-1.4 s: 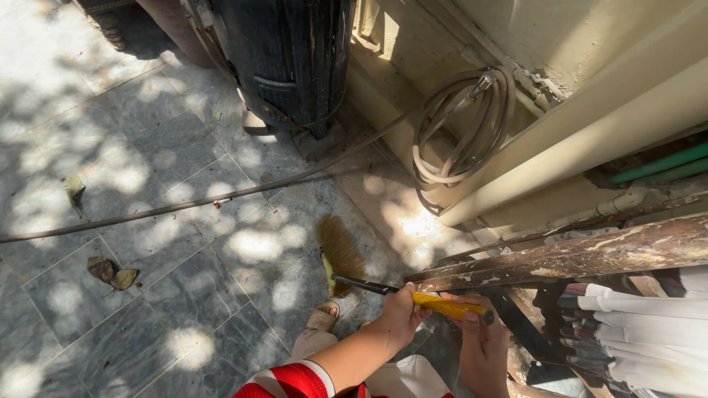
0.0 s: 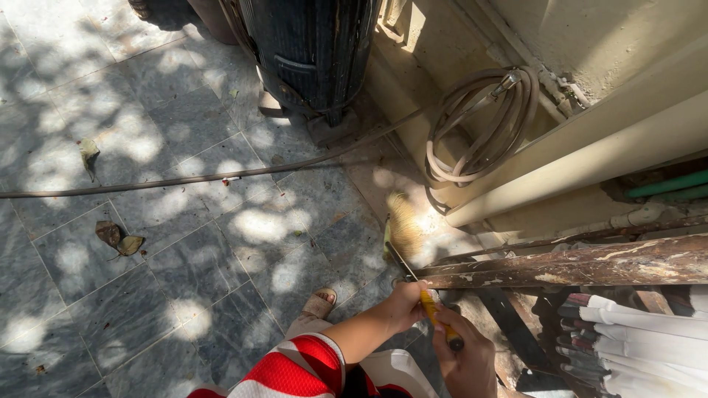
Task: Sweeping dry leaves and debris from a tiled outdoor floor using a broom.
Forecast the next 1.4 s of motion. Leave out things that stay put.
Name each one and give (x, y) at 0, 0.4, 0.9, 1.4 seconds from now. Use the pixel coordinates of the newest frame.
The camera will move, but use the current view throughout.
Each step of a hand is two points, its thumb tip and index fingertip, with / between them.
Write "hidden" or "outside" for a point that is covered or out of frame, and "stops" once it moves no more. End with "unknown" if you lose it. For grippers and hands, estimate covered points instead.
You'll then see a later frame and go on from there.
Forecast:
broom with yellow and black handle: (408, 272) (357, 277) (338, 270) (433, 226)
left hand: (425, 279)/(433, 287) (379, 280)/(384, 288) (367, 271)/(375, 280) (458, 241)/(462, 244)
right hand: (438, 325)/(439, 312) (405, 319)/(402, 306) (424, 301)/(413, 293) (501, 283)/(497, 267)

